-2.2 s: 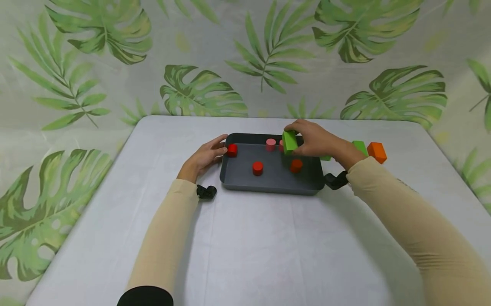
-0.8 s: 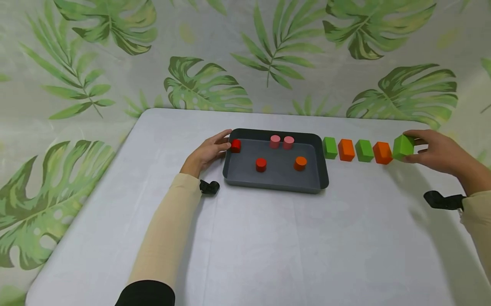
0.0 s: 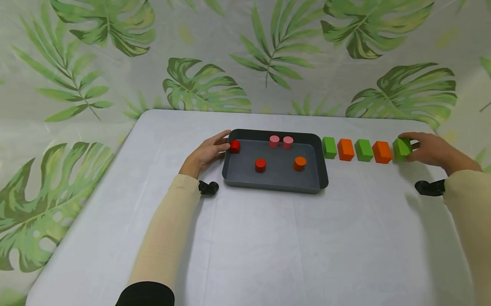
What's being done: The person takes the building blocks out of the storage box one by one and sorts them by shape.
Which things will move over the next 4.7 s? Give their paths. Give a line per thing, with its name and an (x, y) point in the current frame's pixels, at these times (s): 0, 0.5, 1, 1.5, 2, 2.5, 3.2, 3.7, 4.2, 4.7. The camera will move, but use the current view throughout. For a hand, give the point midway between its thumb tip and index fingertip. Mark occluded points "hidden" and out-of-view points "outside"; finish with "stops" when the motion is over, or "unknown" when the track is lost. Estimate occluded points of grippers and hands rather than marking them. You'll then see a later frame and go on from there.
orange cylinder block: (300, 163) (300, 163) (300, 163) (300, 163) (300, 163) (300, 163) (300, 163) (298, 165) (298, 161) (318, 144)
right hand: (405, 149) (401, 153) (401, 153) (400, 146) (386, 128) (333, 135) (302, 162) (300, 165) (299, 162) (316, 145)

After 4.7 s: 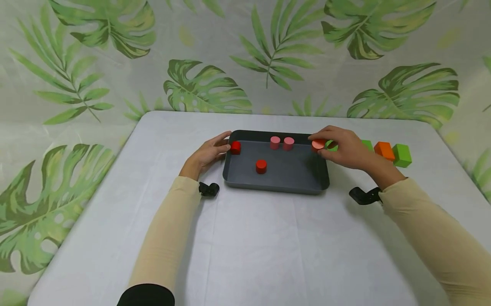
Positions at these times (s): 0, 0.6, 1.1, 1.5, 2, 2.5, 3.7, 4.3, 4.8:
orange cylinder block: (318, 145) (349, 145) (347, 155) (338, 167) stops
right hand: (317, 146) (347, 144) (346, 155) (340, 164) (337, 166) (336, 167) (333, 148) (284, 152) (262, 163)

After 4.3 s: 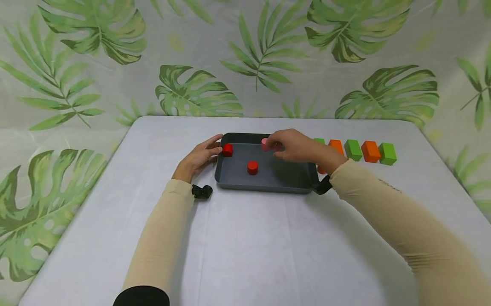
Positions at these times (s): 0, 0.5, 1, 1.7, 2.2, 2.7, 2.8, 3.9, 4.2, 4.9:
red cylinder block: (252, 167) (252, 167) (252, 168) (257, 158) (290, 149) (338, 151) (342, 152) (341, 167) stops
right hand: (274, 152) (253, 163) (254, 167) (260, 160) (291, 150) (336, 149) (339, 151) (342, 166) stops

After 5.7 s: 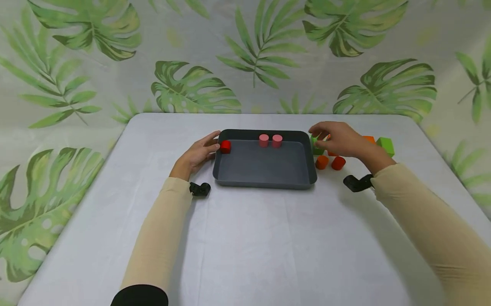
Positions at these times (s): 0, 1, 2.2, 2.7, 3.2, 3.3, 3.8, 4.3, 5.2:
pink cylinder block: (277, 140) (276, 142) (275, 140) (302, 134) (349, 138) (354, 143) (359, 157) (360, 162) (357, 164)
right hand: (314, 140) (279, 140) (274, 140) (300, 133) (346, 139) (352, 142) (357, 156) (358, 161) (357, 163)

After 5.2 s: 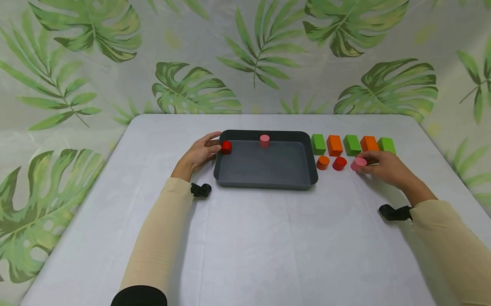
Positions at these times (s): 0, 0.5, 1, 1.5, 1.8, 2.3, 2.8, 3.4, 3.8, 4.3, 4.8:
pink cylinder block: (265, 141) (265, 141) (265, 141) (265, 141) (265, 141) (265, 141) (262, 143) (260, 145) (260, 144) (270, 135) (310, 139)
right hand: (358, 164) (357, 162) (365, 157) (331, 138) (299, 134) (271, 141) (266, 144) (263, 146) (264, 146) (271, 137) (311, 141)

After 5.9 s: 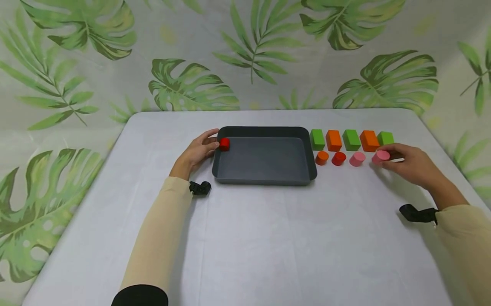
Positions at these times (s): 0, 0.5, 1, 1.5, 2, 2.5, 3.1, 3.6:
right hand: (377, 156) (376, 157) (374, 159) (372, 160) (374, 159) (378, 147) (316, 128) (253, 134)

